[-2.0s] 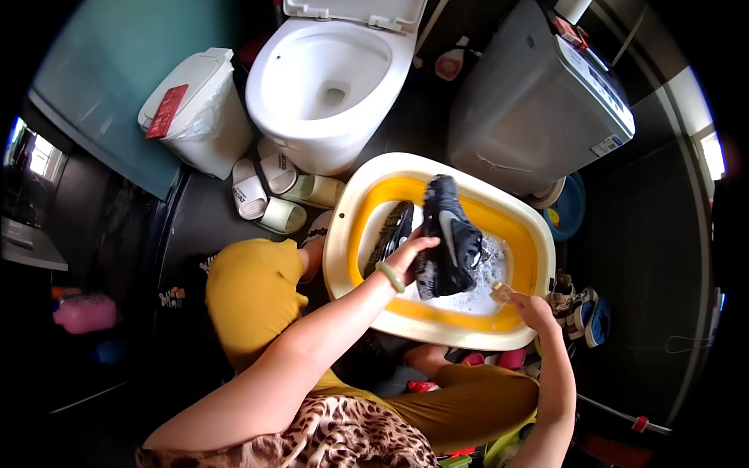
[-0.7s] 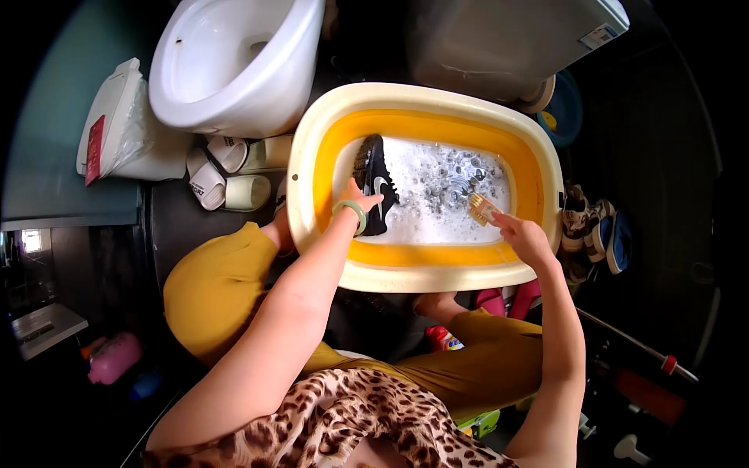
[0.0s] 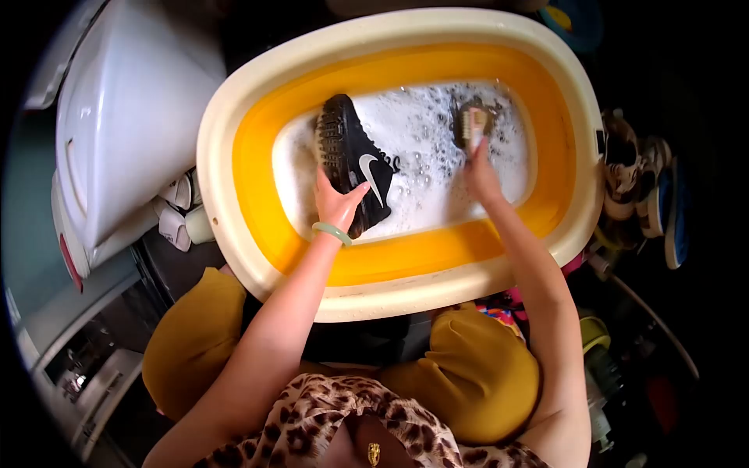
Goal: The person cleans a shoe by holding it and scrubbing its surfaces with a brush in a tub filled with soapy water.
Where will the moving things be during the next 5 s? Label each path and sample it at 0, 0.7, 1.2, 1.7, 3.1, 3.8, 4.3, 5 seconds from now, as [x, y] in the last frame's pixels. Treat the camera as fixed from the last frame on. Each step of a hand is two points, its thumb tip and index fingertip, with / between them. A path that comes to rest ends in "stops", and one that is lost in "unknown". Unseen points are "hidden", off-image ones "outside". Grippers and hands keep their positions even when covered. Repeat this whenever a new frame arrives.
black sneaker with white swoosh: [353, 164] [385, 153] [384, 174] [373, 173] [360, 175] [336, 170] [341, 158] [359, 170]
scrub brush: [475, 129] [468, 134] [466, 119] [378, 93] [376, 108] [462, 119] [399, 124] [368, 134]
left hand: [358, 165]/[322, 142] [359, 160]/[372, 121] [364, 156]/[353, 127] [351, 144]/[353, 138] [333, 155]/[351, 159] [298, 147]/[304, 146] [309, 171]/[310, 171] [338, 144]/[348, 130]
right hand: [460, 147]/[474, 121] [466, 149]/[481, 119] [462, 129]/[470, 104] [395, 114]/[379, 90] [398, 136]/[377, 108] [459, 133]/[456, 109] [408, 141]/[398, 115] [382, 149]/[367, 130]

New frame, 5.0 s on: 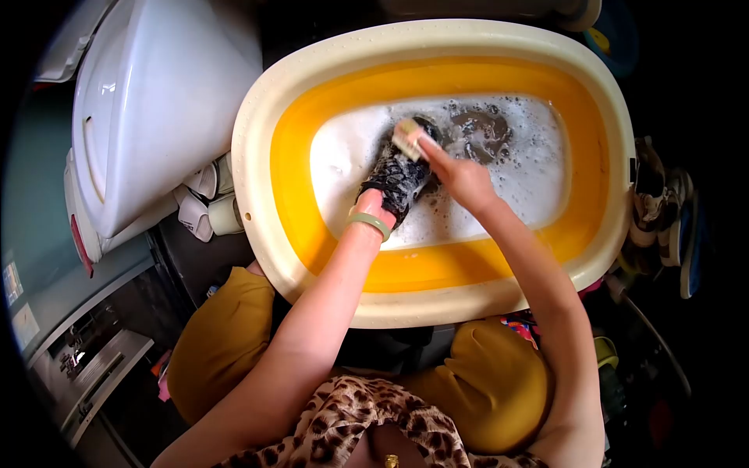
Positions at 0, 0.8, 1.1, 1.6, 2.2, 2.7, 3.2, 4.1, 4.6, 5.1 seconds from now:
scrub brush: [411, 139] [404, 167] [393, 202] [405, 180] [461, 176] [418, 141] [423, 135] [442, 132] [482, 144] [416, 132]
left hand: [379, 147]/[390, 133] [370, 153]/[380, 149] [367, 158]/[377, 150] [363, 165]/[379, 155] [387, 183]/[385, 175] [374, 165]/[387, 154] [377, 158]/[391, 145] [373, 162]/[389, 152] [371, 160]/[382, 147] [369, 159]/[383, 147]
right hand: [424, 156]/[410, 135] [423, 182]/[403, 160] [409, 207]/[395, 184] [429, 192]/[407, 171] [475, 180]/[475, 150] [425, 167]/[411, 143] [425, 157]/[412, 134] [460, 144]/[451, 119] [483, 161]/[481, 130] [425, 157]/[409, 133]

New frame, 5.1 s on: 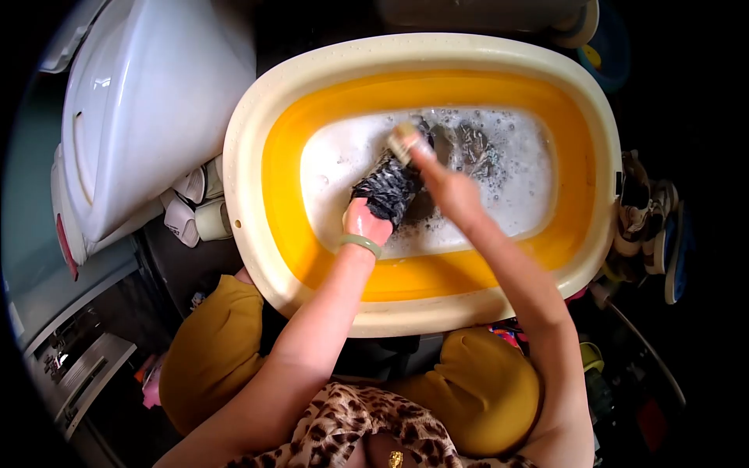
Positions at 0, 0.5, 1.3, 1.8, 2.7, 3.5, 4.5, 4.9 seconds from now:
black sneaker with white swoosh: [392, 179] [393, 168] [395, 178] [393, 179] [407, 193] [407, 163] [399, 186] [412, 195]
scrub brush: [407, 143] [383, 190] [440, 138] [443, 164] [387, 210] [390, 173] [417, 153] [410, 179]
left hand: [359, 168]/[373, 156] [356, 167]/[373, 156] [362, 163]/[379, 152] [390, 184]/[393, 167] [404, 201]/[409, 193] [384, 169]/[386, 158] [398, 189]/[402, 184] [407, 198]/[409, 184]
right hand: [415, 167]/[401, 144] [399, 199]/[387, 174] [454, 156]/[447, 131] [442, 196]/[443, 163] [423, 218]/[399, 196] [419, 185]/[400, 159] [433, 158]/[417, 143] [436, 185]/[413, 166]

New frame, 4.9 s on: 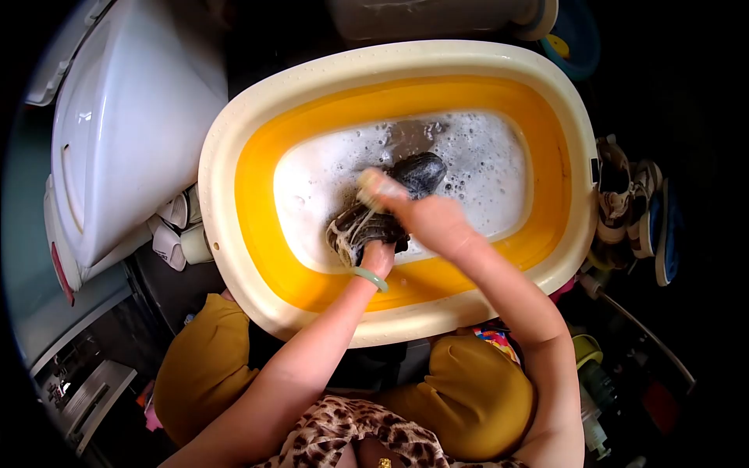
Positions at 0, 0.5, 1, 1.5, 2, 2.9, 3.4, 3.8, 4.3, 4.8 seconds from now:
black sneaker with white swoosh: [386, 205] [390, 203] [390, 221] [396, 219] [398, 217] [375, 183] [373, 178] [372, 182] [372, 177] [373, 173]
scrub brush: [378, 190] [465, 160] [390, 197] [418, 175] [434, 168] [388, 154] [390, 137] [389, 137] [369, 170] [360, 214]
left hand: [381, 208]/[382, 194] [385, 211]/[388, 200] [395, 217]/[394, 195] [396, 219]/[396, 198] [397, 220]/[397, 203] [341, 163]/[359, 155] [337, 159]/[356, 148] [335, 162]/[355, 149] [329, 168]/[349, 155] [331, 171]/[350, 165]
right hand: [405, 193]/[381, 177] [473, 171]/[467, 153] [406, 209]/[389, 196] [435, 188]/[421, 175] [449, 180]/[434, 163] [398, 175]/[386, 152] [398, 157]/[387, 135] [400, 157]/[385, 136] [381, 188]/[366, 165] [380, 219]/[363, 196]

